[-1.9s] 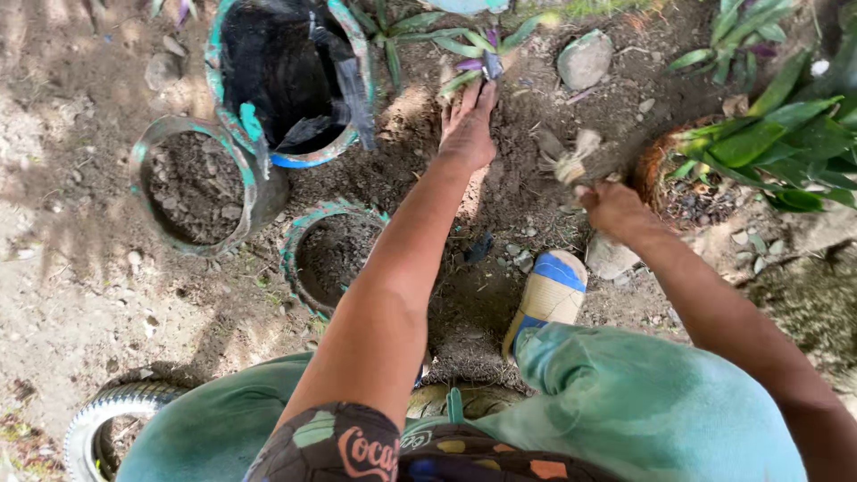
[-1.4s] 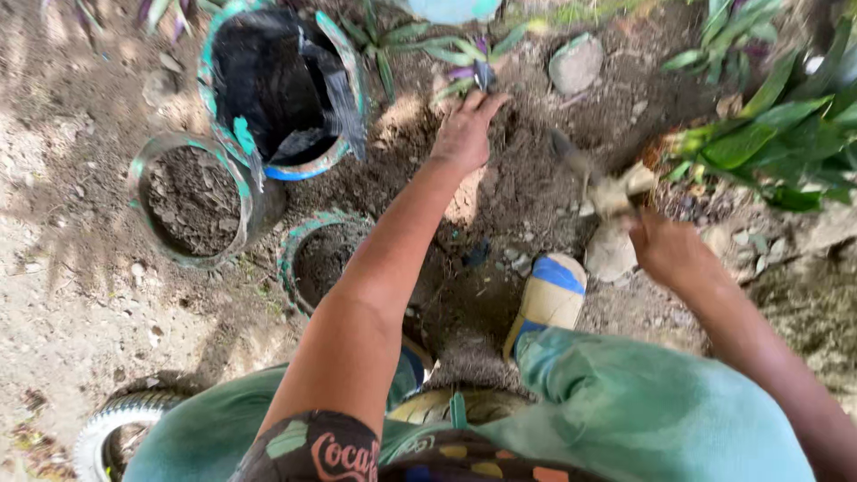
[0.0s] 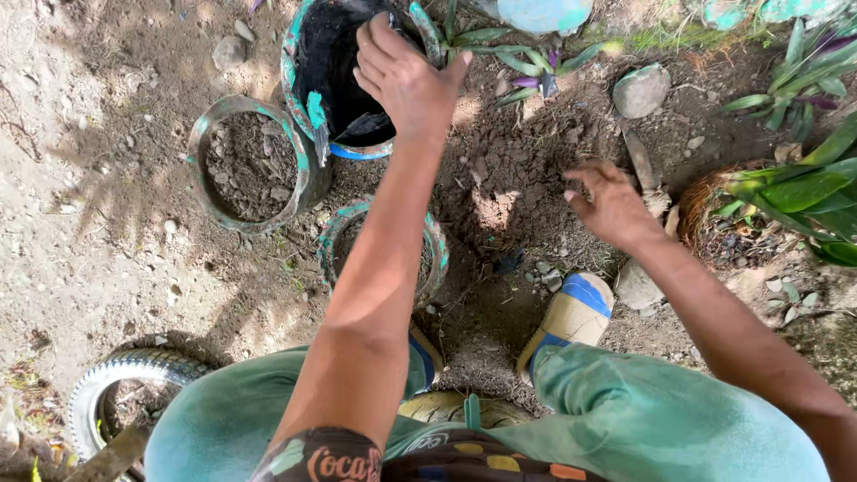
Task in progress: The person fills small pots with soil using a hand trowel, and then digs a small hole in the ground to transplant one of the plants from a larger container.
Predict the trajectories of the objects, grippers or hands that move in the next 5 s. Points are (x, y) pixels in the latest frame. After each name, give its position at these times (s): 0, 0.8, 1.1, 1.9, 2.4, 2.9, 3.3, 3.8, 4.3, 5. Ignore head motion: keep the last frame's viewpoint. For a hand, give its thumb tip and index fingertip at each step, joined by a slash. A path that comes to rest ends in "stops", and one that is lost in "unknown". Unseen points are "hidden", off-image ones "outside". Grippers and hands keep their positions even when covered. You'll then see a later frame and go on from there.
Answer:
large teal and blue tire pot with black liner: (359, 74) (363, 101) (371, 113) (374, 113) (369, 110) (373, 119) (376, 120) (381, 119) stops
left hand: (457, 53)/(389, 11) (359, 182)/(390, 158) (373, 203)/(388, 184) (362, 171)/(357, 141) (392, 128)/(393, 118) (386, 232)/(414, 202) (393, 182)/(405, 161) (385, 165)/(389, 157) (386, 180)/(380, 161) (395, 178)/(394, 160)
right hand: (567, 199)/(564, 174) (551, 221)/(538, 192) (413, 176)/(386, 130) (422, 168)/(426, 145) (461, 131)/(450, 104) (544, 208)/(538, 188) (399, 249)/(421, 229) (445, 172)/(436, 169) (449, 199)/(438, 167) (446, 208)/(425, 179)

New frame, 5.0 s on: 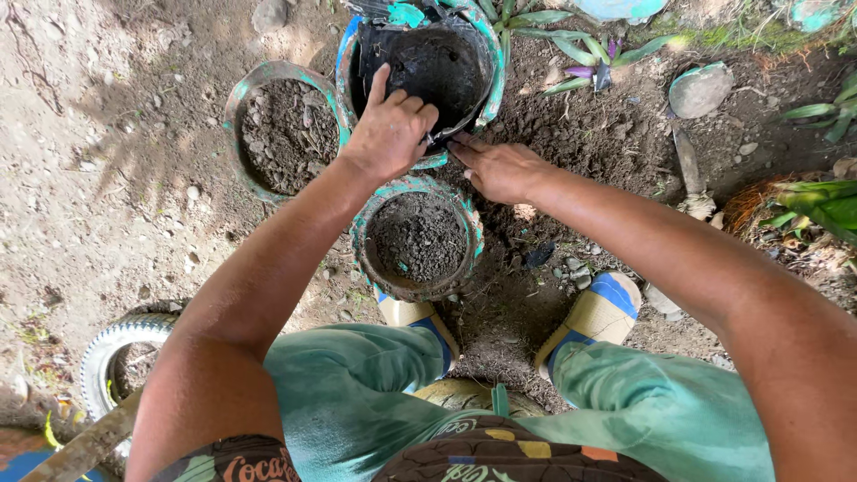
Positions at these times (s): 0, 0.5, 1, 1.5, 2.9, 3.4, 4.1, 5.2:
large teal and blue tire pot with black liner: (419, 75) (414, 82) (401, 57) stops
left hand: (422, 140)/(423, 121) (445, 184)/(439, 143) (540, 225)/(548, 143) (516, 180)/(552, 107) (405, 106)/(399, 49) (450, 131)/(456, 114) (563, 198)/(538, 113) (523, 224)/(520, 165)
right hand: (473, 176)/(452, 145) (493, 169)/(456, 148) (599, 178)/(610, 122) (579, 205)/(586, 117) (458, 76)/outside (618, 151)/(616, 127) (584, 164)/(554, 116) (671, 131)/(666, 120)

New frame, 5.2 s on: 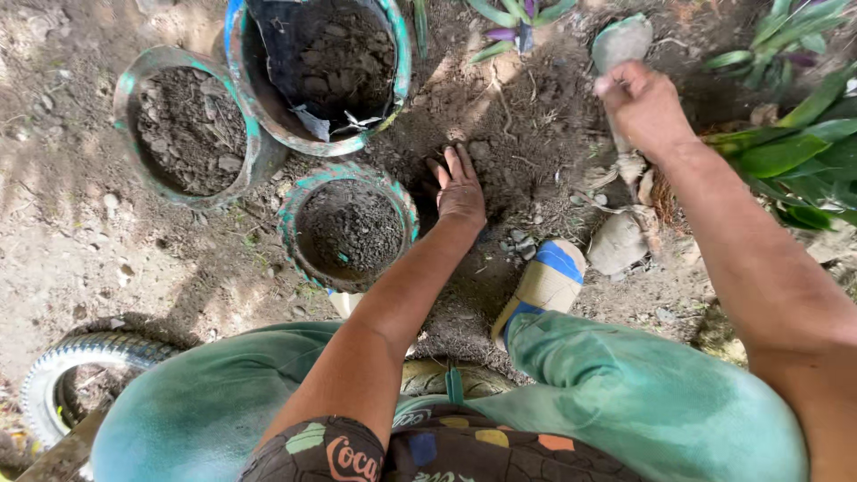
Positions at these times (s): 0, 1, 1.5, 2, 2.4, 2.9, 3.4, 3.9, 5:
large knife with cloth-wrapped handle: (629, 163) (629, 163) (629, 163) (629, 163) (629, 163) (629, 163) (629, 163) (629, 163) (585, 232)
left hand: (476, 213)/(465, 152) (518, 205)/(493, 140) (509, 134)/(485, 40) (306, 20)/(300, 1) (329, 66)/(349, 53) (359, 86)/(365, 66) (396, 84)/(424, 78) (442, 180)/(455, 137) (398, 165)/(404, 139)
right hand: (605, 105)/(599, 94) (515, 219)/(513, 145) (478, 129)/(486, 49) (331, 21)/outside (357, 22)/(354, 11) (443, 14)/(443, 2) (521, 109)/(497, 62) (599, 128)/(608, 104) (602, 247)/(601, 221)

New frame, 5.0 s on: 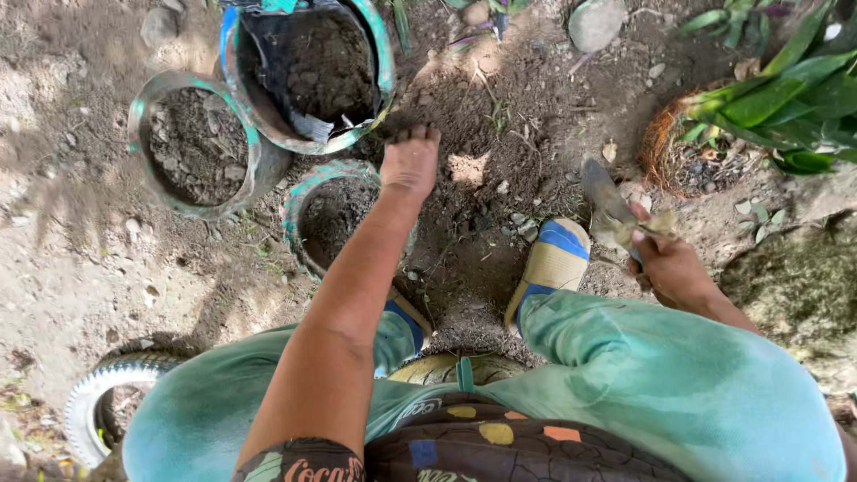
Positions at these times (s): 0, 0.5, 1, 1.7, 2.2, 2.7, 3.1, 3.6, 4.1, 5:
large knife with cloth-wrapped handle: (620, 217) (564, 203) (545, 209) (522, 199) (517, 172) (524, 177) (505, 147) (527, 120) (541, 174) (561, 185)
left hand: (422, 162)/(428, 136) (423, 233)/(446, 180) (380, 203)/(380, 197) (423, 240)/(439, 204) (429, 186)/(400, 134) (452, 183)/(433, 131) (467, 175)/(441, 139) (450, 180)/(438, 131) (469, 188)/(454, 120) (471, 165)/(467, 112)
right hand: (634, 234)/(632, 209) (577, 239)/(572, 223) (580, 230)/(576, 207) (545, 210)/(538, 190) (550, 189)/(534, 168) (565, 194)/(557, 167) (539, 172)/(532, 145) (569, 149)/(550, 114) (564, 198)/(564, 170) (589, 207)/(586, 182)

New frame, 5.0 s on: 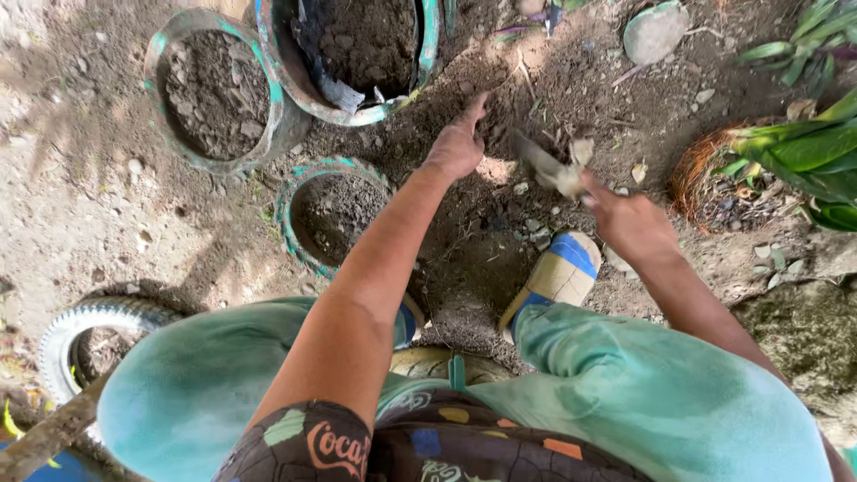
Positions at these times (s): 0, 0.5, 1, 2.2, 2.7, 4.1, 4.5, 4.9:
large knife with cloth-wrapped handle: (562, 175) (542, 210) (552, 185) (543, 188) (545, 193) (568, 186) (611, 215) (541, 211)
left hand: (473, 145)/(474, 88) (499, 98)/(488, 62) (460, 141)/(466, 123) (444, 187)/(465, 165) (452, 177)/(450, 117) (473, 175)/(477, 103) (472, 177)/(470, 102) (460, 174)/(460, 104)
right hand: (588, 202)/(588, 174) (560, 242)/(563, 217) (570, 208)/(570, 184) (558, 203)/(558, 182) (566, 213)/(557, 193) (581, 209)/(581, 182) (636, 234)/(622, 225) (567, 230)/(564, 209)

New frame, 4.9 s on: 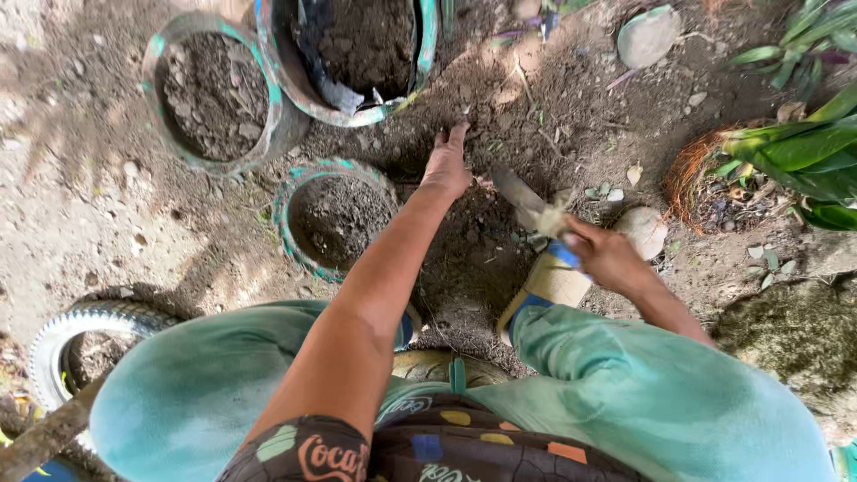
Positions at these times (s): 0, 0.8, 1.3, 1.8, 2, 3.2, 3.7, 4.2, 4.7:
large knife with cloth-wrapped handle: (544, 218) (597, 116) (613, 143) stops
left hand: (463, 181)/(464, 112) (492, 175)/(507, 164) (428, 146)/(423, 149) (440, 193)/(453, 175) (479, 249)/(474, 217) (498, 200)/(500, 147) (390, 102)/(365, 27) (338, 22)/outside (358, 15)/(366, 3)
right hand: (570, 237)/(567, 216) (571, 143)/(567, 115) (564, 119)/(555, 120) (520, 220)/(534, 218) (536, 204)/(554, 203) (511, 204)/(510, 157) (401, 105)/(376, 25) (500, 83)/(496, 84) (501, 132)/(492, 124)

